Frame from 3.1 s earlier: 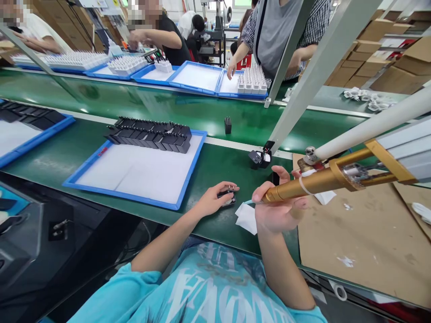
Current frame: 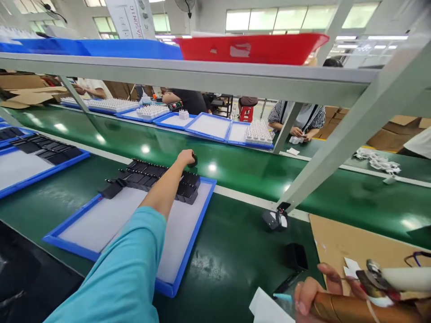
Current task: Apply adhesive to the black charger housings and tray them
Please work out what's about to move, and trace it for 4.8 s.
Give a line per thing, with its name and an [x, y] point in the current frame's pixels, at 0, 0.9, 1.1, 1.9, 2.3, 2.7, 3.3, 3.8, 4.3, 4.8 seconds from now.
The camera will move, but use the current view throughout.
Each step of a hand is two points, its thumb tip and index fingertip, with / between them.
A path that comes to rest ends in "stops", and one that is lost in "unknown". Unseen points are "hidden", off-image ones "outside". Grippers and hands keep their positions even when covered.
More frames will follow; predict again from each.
gold adhesive dispenser gun: [377, 310] outside outside [409, 318] [394, 297] [394, 299] [389, 307] [390, 300] [411, 311] [414, 315]
black charger housing: [193, 160] [244, 265] [250, 276] [242, 273] [246, 297] [246, 299] [251, 297] [241, 284] [242, 290] hidden
left hand: [199, 158]/[197, 153] [245, 257]/[248, 247] [245, 258]/[251, 248] [239, 277]/[236, 250] [244, 294]/[241, 271] [246, 299]/[241, 273] [256, 296]/[251, 272] [241, 285]/[243, 262] [249, 278]/[252, 261] [247, 278]/[255, 272]
right hand: outside/[350, 282] outside/[353, 292] outside/[353, 293] outside/[341, 280] [333, 304]/[317, 260] [342, 319]/[321, 265] [326, 316]/[302, 281] outside/[322, 267] outside/[342, 278] outside/[350, 282]

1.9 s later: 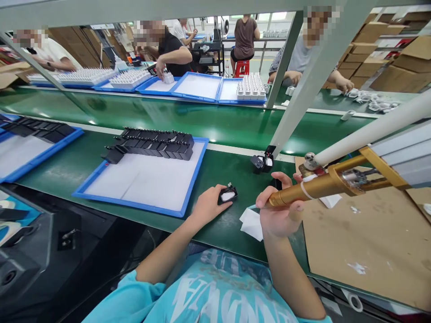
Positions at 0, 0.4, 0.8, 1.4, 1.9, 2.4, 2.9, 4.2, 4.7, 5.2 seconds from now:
gold adhesive dispenser gun: [330, 182] [322, 171] [320, 170] [312, 172] [317, 171] [333, 179] [337, 183] hidden hidden [335, 185]
black charger housing: [228, 195] [229, 204] [229, 205] [233, 204] [228, 202] [226, 203] hidden [191, 183] [125, 155] [116, 156]
left hand: [230, 205]/[227, 189] [233, 211]/[230, 199] [234, 213]/[230, 200] [241, 210]/[237, 197] [231, 208]/[232, 194] [235, 201]/[239, 191] [235, 203]/[242, 200] [199, 188]/[184, 165] [134, 161]/[123, 148] [154, 143]/[142, 131]
right hand: [300, 200]/[293, 177] [281, 186]/[277, 167] [284, 191]/[278, 168] [272, 190]/[262, 179] [290, 193]/[278, 169] [304, 197]/[294, 175] [312, 203]/[300, 178] unknown

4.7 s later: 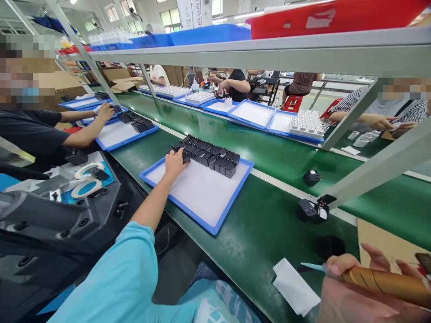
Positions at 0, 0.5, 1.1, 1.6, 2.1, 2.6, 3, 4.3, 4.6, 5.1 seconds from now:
black charger housing: [312, 178] [312, 178] [294, 166] [280, 216] [275, 227] [277, 242] [273, 249] [280, 254] [281, 255] [268, 237]
left hand: [186, 162]/[183, 149] [209, 153]/[203, 141] [285, 172]/[295, 162] [272, 224]/[277, 210] [268, 223]/[267, 217] [269, 230]/[269, 226] [272, 259]/[271, 241] [283, 263]/[287, 244] [286, 263]/[291, 247] [267, 242]/[268, 225]

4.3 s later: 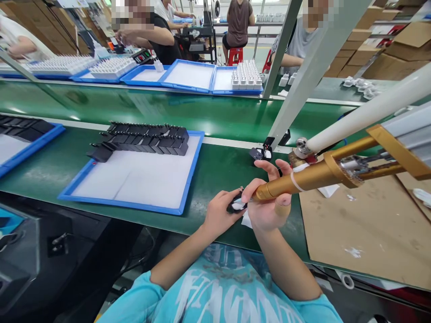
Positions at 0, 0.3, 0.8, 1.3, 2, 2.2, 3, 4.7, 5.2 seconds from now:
gold adhesive dispenser gun: [329, 170] [330, 174] [329, 164] [355, 164] [354, 168] [355, 167] [353, 169] [334, 179] [348, 174]
black charger housing: [237, 203] [237, 203] [224, 195] [230, 196] [222, 182] [221, 182] [224, 187] [109, 145] [112, 153]
black charger housing: [285, 137] [285, 137] [285, 137] [285, 137] [285, 137] [285, 137] [285, 137] [285, 137] [180, 114]
left hand: [244, 207]/[243, 192] [245, 207]/[246, 193] [229, 199]/[227, 184] [231, 197]/[235, 187] [221, 180]/[226, 174] [222, 185]/[228, 172] [228, 190]/[228, 184] [123, 150]/[107, 131] [199, 116]/[193, 117]
right hand: [286, 195]/[278, 165] [288, 197]/[276, 178] [303, 190]/[291, 162] [329, 181]/[320, 162] [336, 186]/[328, 166] [337, 185]/[327, 169] [335, 188]/[326, 169] [329, 189]/[331, 169] [324, 189]/[321, 171]

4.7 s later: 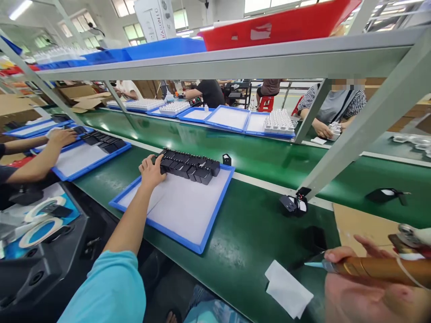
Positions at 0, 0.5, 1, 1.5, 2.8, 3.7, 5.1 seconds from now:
gold adhesive dispenser gun: [411, 272] outside outside outside outside [391, 248] [386, 251]
black charger housing: [227, 160] [221, 159] [231, 186] [248, 227] [247, 232] [247, 248] [257, 251]
left hand: [166, 172]/[161, 155] [233, 153]/[227, 152] unknown
right hand: [405, 286]/[401, 253] [397, 283]/[386, 252] [398, 284]/[381, 250] [399, 284]/[383, 252] [392, 279]/[386, 251] [348, 266]/[323, 230] [347, 274]/[322, 232]

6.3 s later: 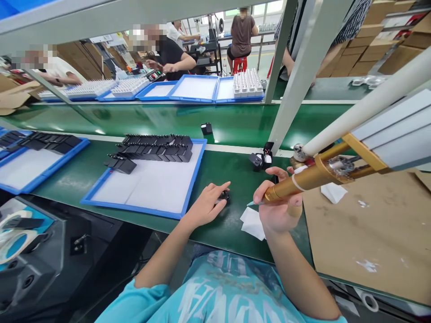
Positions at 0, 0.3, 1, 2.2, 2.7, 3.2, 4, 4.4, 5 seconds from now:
gold adhesive dispenser gun: [322, 171] [321, 170] [322, 171] [302, 187] [310, 185] [319, 182] [324, 169] stops
black charger housing: [224, 196] [221, 198] [224, 197] [132, 165] stops
black charger housing: [207, 128] [207, 128] [207, 128] [207, 128] [153, 113] [178, 108] [222, 194] [228, 193] [224, 195]
left hand: [223, 199]/[232, 184] [227, 198]/[230, 189] [228, 199]/[229, 189] [141, 150]/[135, 135] [168, 126]/[166, 122] [185, 122]/[184, 113] [226, 203]/[225, 178] [235, 200]/[238, 185] [231, 210]/[230, 182]
right hand: [298, 194]/[288, 172] [296, 193]/[288, 173] [297, 194]/[289, 172] [310, 191]/[301, 171] unknown

